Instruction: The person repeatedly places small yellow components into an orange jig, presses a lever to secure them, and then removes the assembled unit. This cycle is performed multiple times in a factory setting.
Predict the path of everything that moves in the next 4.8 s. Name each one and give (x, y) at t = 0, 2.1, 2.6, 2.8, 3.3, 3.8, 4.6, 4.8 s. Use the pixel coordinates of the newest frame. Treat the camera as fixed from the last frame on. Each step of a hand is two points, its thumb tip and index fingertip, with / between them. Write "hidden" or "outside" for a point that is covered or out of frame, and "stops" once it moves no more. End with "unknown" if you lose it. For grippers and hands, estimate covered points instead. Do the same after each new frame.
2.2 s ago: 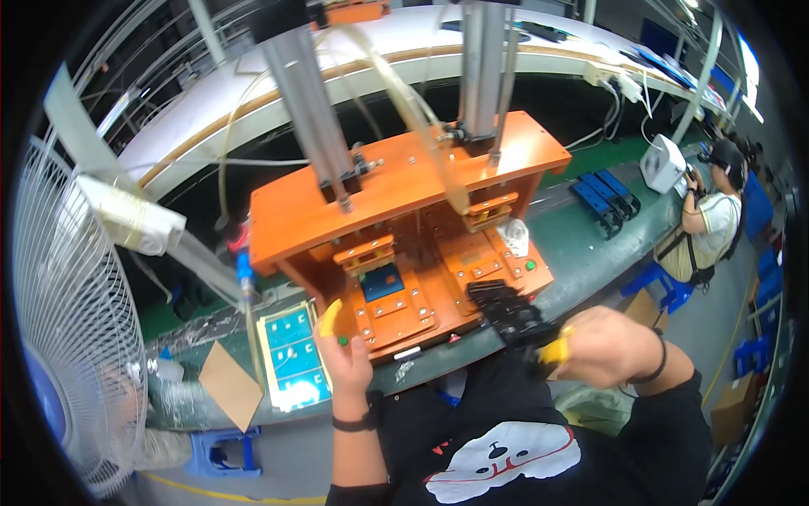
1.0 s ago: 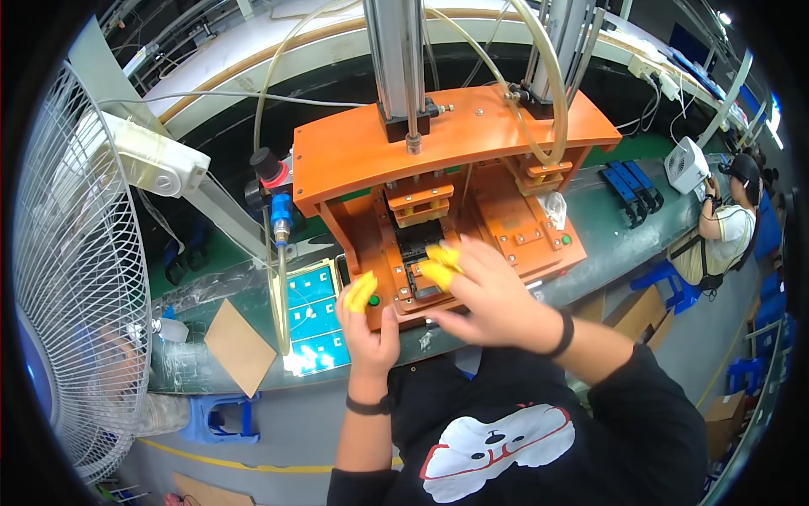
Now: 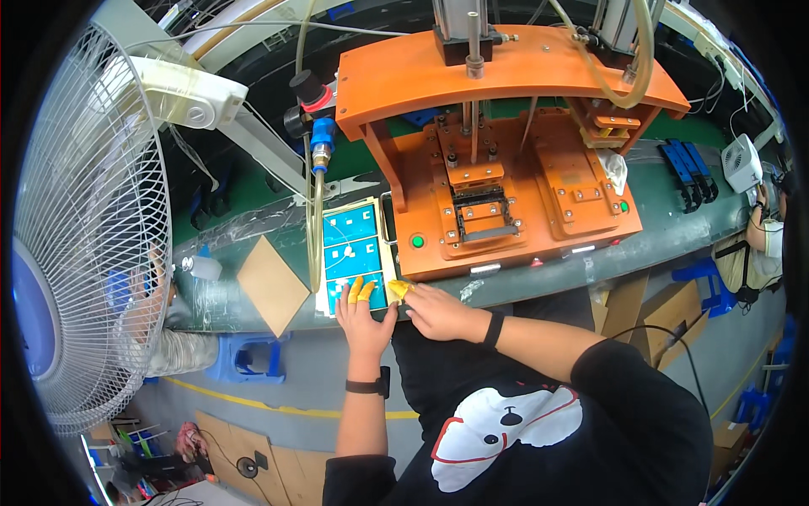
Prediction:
black plastic housing frame: (482, 213) (683, 223) (629, 127) (599, 99) (599, 99) hidden hidden hidden
pair of black housings with blue film: (684, 173) (684, 173) (684, 173) (684, 173) (678, 169) (673, 171) (674, 175) (648, 162)
blue adhesive film: (355, 293) (472, 171) (498, 163) stops
left hand: (391, 305)/(370, 286) (408, 150)/(405, 132) (401, 168)/(398, 146) (412, 220)/(402, 195) (429, 242)/(420, 212) (426, 243)/(425, 224) (436, 249)/(430, 225) (436, 246)/(429, 224)
right hand: (412, 316)/(405, 301) (683, 281)/(680, 276) (622, 151)/(614, 152) (620, 138)/(627, 132) (670, 185)/(683, 186) (673, 184)/(677, 187) (672, 203)/(676, 208) (655, 190)/(659, 192)

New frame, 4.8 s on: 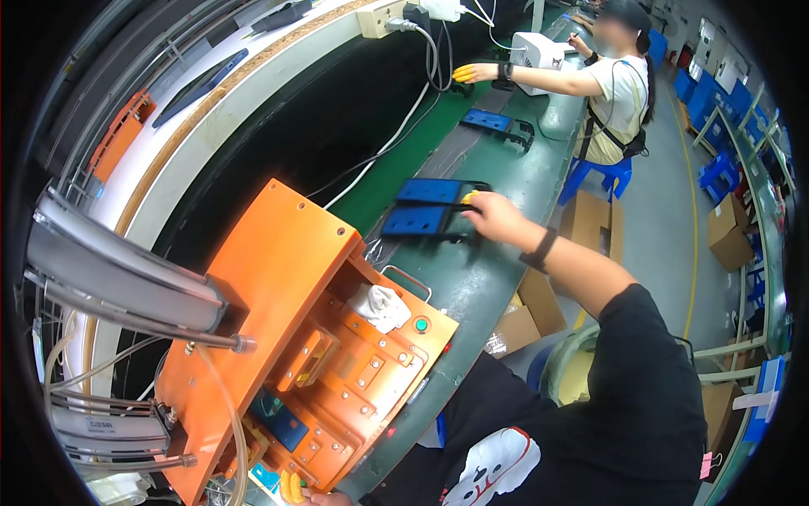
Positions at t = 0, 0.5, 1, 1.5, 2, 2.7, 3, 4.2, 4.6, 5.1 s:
pair of black housings with blue film: (430, 209) (321, 204) (334, 193) (351, 168) (364, 152) (363, 164) (363, 164) hidden hidden hidden
black plastic housing frame: hidden hidden hidden hidden hidden (392, 135) (449, 152) (288, 462) (297, 466) (297, 466)
right hand: (463, 215)/(470, 208) (340, 213)/(350, 211) (343, 202)/(353, 200) (360, 193)/(373, 191) (382, 169)/(383, 167) (409, 144)/(409, 141) (455, 160)/(457, 156) (332, 473)/(300, 453) outside (353, 503)/(330, 485)

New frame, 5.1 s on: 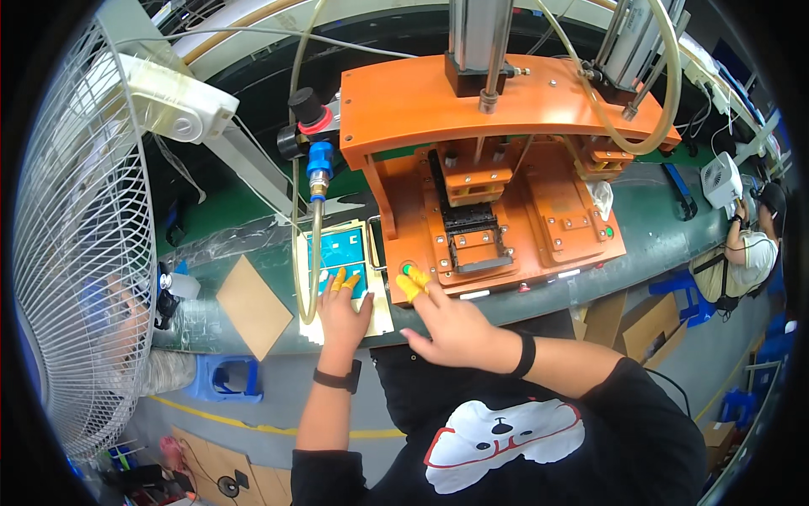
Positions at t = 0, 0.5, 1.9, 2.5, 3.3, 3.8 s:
black plastic housing frame: (474, 235) (474, 235) (630, 264) (643, 230) hidden hidden
blue adhesive film: (343, 281) (281, 278) (454, 215) (490, 195) stops
left hand: (370, 297)/(354, 283) (266, 263)/(263, 265) (401, 182)/(401, 165) (409, 178)/(402, 168) (434, 293)/(412, 245) (431, 280)/(413, 231)
right hand: (411, 335)/(412, 299) (385, 359)/(374, 332) (677, 287)/(664, 276) (652, 274)/(649, 266) (602, 144)/(602, 138) (644, 154)/(641, 154)

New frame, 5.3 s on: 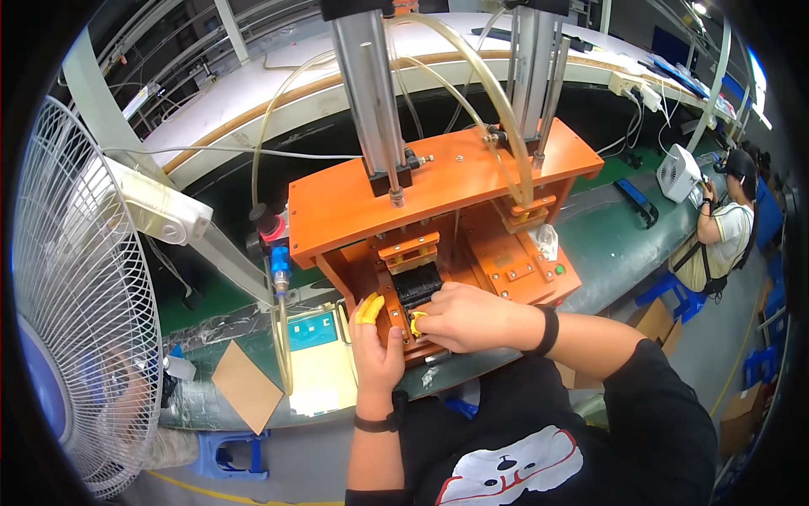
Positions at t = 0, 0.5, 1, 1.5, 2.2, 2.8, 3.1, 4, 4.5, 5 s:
black plastic housing frame: (420, 291) (419, 291) (425, 300) (425, 300) (425, 300) (425, 300) (425, 300) (423, 289) (544, 312) (615, 268)
blue adhesive film: (312, 331) (312, 331) (312, 331) (312, 331) (349, 393) (410, 407) (422, 416) (450, 384) (415, 332) (393, 279)
yellow backing sheet: (320, 362) (320, 362) (320, 362) (320, 360) (362, 419) (445, 411) (576, 361) hidden hidden hidden
left hand: (399, 326)/(379, 302) (400, 329)/(382, 304) (396, 365)/(376, 340) (359, 389)/(335, 377) (401, 447)/(395, 439) (390, 428)/(379, 414) (368, 417)/(381, 391) (425, 392)/(424, 380) (383, 305)/(379, 287) (369, 264)/(365, 250)
right hand: (429, 340)/(435, 332) (430, 351)/(425, 307) (468, 416)/(467, 403) (442, 421)/(446, 416) (375, 405)/(369, 408) (455, 408)/(456, 403) (596, 355)/(592, 355) (439, 342)/(439, 324) (605, 285)/(594, 280) (652, 302)/(645, 299)

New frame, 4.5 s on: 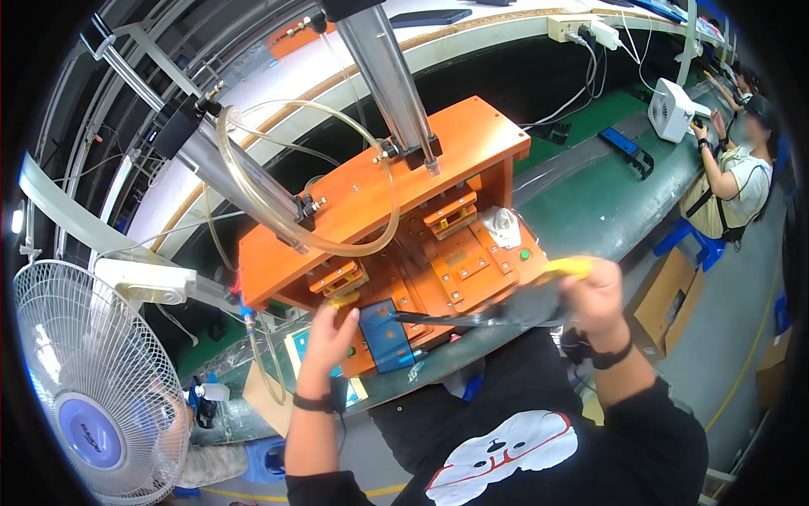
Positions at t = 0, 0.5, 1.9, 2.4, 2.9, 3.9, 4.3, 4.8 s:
black plastic housing frame: (487, 314) (607, 234) hidden hidden hidden hidden hidden hidden
black plastic housing frame: hidden hidden (543, 157) (453, 327) (368, 308) (374, 315) stops
blue adhesive film: (386, 335) (369, 284) (378, 291) (378, 291) hidden hidden hidden hidden
left hand: (354, 314)/(350, 297) (346, 274)/(341, 261) (353, 349)/(340, 327) (369, 337)/(352, 318) (361, 330)/(349, 313) (364, 379)/(350, 364) (371, 392)/(349, 380) (377, 399)/(355, 386)
right hand: (555, 279)/(544, 273) (653, 267)/(645, 264) (555, 161)/(554, 156) (540, 370)/(531, 368) (396, 343)/(391, 333) (408, 423)/(402, 407) (382, 406)/(372, 388) (387, 404)/(380, 393)

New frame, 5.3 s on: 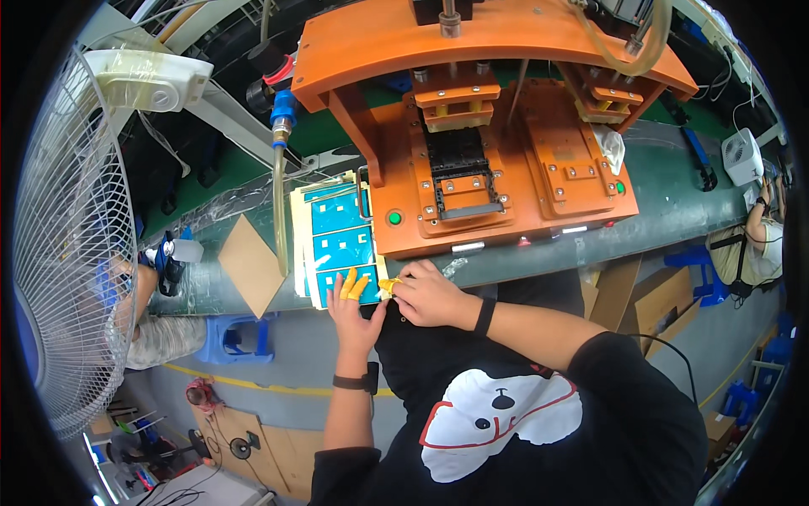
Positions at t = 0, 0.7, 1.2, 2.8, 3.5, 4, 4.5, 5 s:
black plastic housing frame: (461, 172) (461, 172) (461, 172) (656, 174) hidden hidden hidden hidden
black plastic housing frame: hidden hidden hidden hidden (611, 91) (669, 143) (552, 237) (456, 165)
blue adhesive film: (348, 286) (350, 284) (287, 273) (436, 144) (453, 152) (453, 152) (453, 152) hidden
left hand: (384, 302)/(365, 281) (377, 300)/(364, 281) (254, 263)/(246, 254) (388, 130)/(379, 112) (391, 181)/(384, 157) (400, 205)/(393, 177) (412, 197)/(403, 175) (404, 189)/(399, 172)
right hand: (401, 304)/(396, 293) (400, 305)/(395, 295) (398, 306)/(389, 295) (676, 217)/(671, 211) (624, 113)/(621, 110) (689, 158)/(690, 145) (599, 321)/(592, 313) (464, 221)/(462, 203)

